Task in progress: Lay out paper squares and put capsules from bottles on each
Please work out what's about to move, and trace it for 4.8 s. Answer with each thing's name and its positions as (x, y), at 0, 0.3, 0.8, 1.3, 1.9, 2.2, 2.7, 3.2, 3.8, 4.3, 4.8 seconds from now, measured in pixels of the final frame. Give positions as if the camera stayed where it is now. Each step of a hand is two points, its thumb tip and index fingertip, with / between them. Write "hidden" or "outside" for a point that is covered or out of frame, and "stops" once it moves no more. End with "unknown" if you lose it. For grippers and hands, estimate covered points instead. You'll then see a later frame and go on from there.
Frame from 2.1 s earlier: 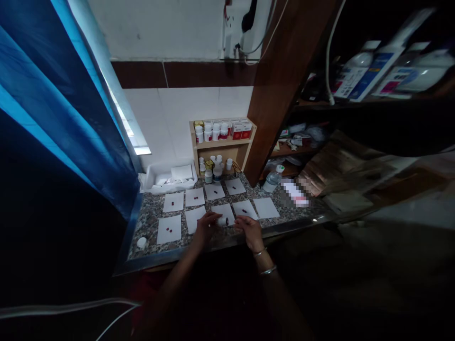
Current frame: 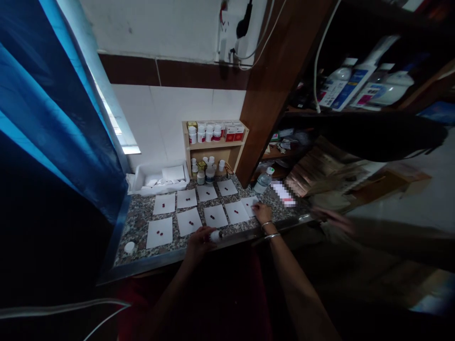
white pill bottle with red label: (216, 236) (222, 229) (230, 215) (229, 213) (228, 213) (227, 213) (226, 213) (227, 213) (225, 215) (221, 217) (214, 217)
left hand: (214, 245)/(216, 230) (221, 237)/(220, 223) (230, 223)/(229, 210) (230, 222)/(228, 208) (229, 221)/(227, 208) (228, 221)/(226, 208) (228, 222)/(225, 208) (228, 222)/(225, 209) (227, 223)/(224, 209) (224, 226)/(221, 211) (216, 226)/(212, 212)

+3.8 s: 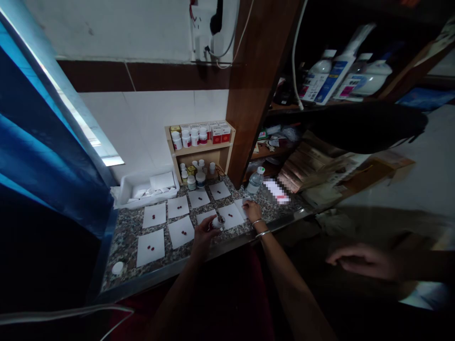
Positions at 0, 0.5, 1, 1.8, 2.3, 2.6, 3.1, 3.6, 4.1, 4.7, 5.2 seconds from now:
white pill bottle with red label: (217, 223) (213, 225) (205, 226) (167, 228) (158, 232) (152, 233) (138, 237) (130, 240) (150, 234) (143, 239) (148, 238)
left hand: (219, 231)/(216, 216) (216, 234)/(212, 219) (208, 236)/(203, 220) (173, 234)/(163, 221) (165, 238)/(155, 225) (158, 240)/(149, 226) (145, 243)/(134, 231) (137, 244)/(125, 235) (155, 240)/(145, 228) (150, 245)/(139, 234) (155, 243)/(143, 232)

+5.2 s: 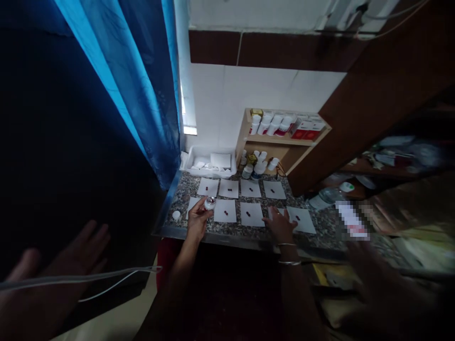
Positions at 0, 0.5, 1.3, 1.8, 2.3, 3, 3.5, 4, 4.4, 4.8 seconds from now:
white paper square: (277, 216) (277, 216) (277, 216) (277, 216) (274, 214) (270, 214) stops
right hand: (266, 216)/(269, 207) (273, 221)/(273, 210) (298, 222)/(297, 215) (290, 216)/(287, 212) (286, 220)/(284, 210) (281, 219)/(279, 212) (245, 221)/(246, 220) (265, 223)/(267, 220) (274, 223)/(270, 222) unknown

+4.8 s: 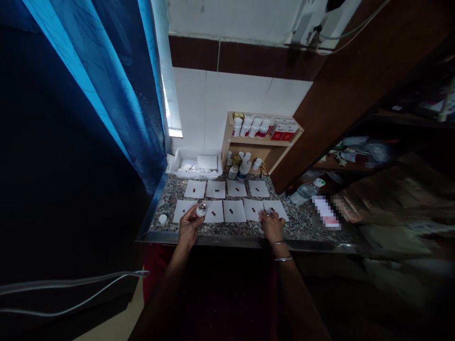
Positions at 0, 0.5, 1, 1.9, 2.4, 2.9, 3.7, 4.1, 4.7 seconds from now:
white pill bottle with red label: (201, 209) (204, 211) (210, 213) (180, 214) (153, 216) (195, 217) (211, 229) (225, 216) (222, 214)
white bottle cap: (163, 219) (163, 219) (163, 219) (163, 219) (179, 216) (201, 213) (220, 223) (231, 214) (226, 212)
left hand: (205, 218)/(198, 204) (208, 219)/(201, 205) (211, 221)/(206, 206) (178, 221)/(176, 205) (150, 222)/(151, 213) (191, 223)/(192, 212) (208, 219)/(213, 232) (225, 224)/(223, 215) (222, 220)/(222, 210)

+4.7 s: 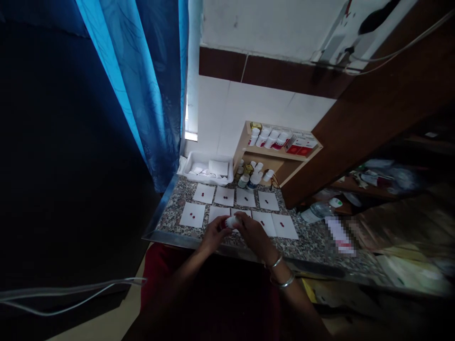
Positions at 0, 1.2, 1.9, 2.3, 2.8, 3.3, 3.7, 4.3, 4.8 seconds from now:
white pill bottle with red label: (231, 223) (263, 181) stops
left hand: (231, 228)/(231, 218) (195, 202)/(194, 192) unknown
right hand: (235, 222)/(233, 215) (267, 185)/(271, 177) (228, 201)/(228, 195) (224, 201)/(223, 195) (242, 202)/(247, 193) (241, 203)/(245, 195) (252, 202)/(260, 195) (260, 204)/(268, 203) (256, 203)/(264, 202)

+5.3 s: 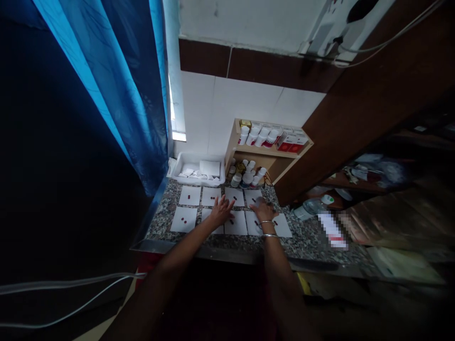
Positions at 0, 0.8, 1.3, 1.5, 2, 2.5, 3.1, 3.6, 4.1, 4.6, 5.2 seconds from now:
white pill bottle with green-grey label: (236, 179) (236, 179) (236, 179) (236, 179) (236, 179) (236, 179) (236, 179) (235, 180) (240, 192) (217, 250) (208, 248)
left hand: (233, 217)/(235, 201) (235, 241)/(242, 228) (230, 252)/(235, 235) (216, 242)/(218, 227) (194, 230)/(191, 217) (207, 231)/(206, 220) (206, 233)/(208, 221) (202, 246)/(208, 237) (208, 239)/(208, 224) (216, 257)/(216, 237) (198, 238)/(208, 239)
right hand: (251, 205)/(260, 202) (278, 230)/(288, 225) unknown

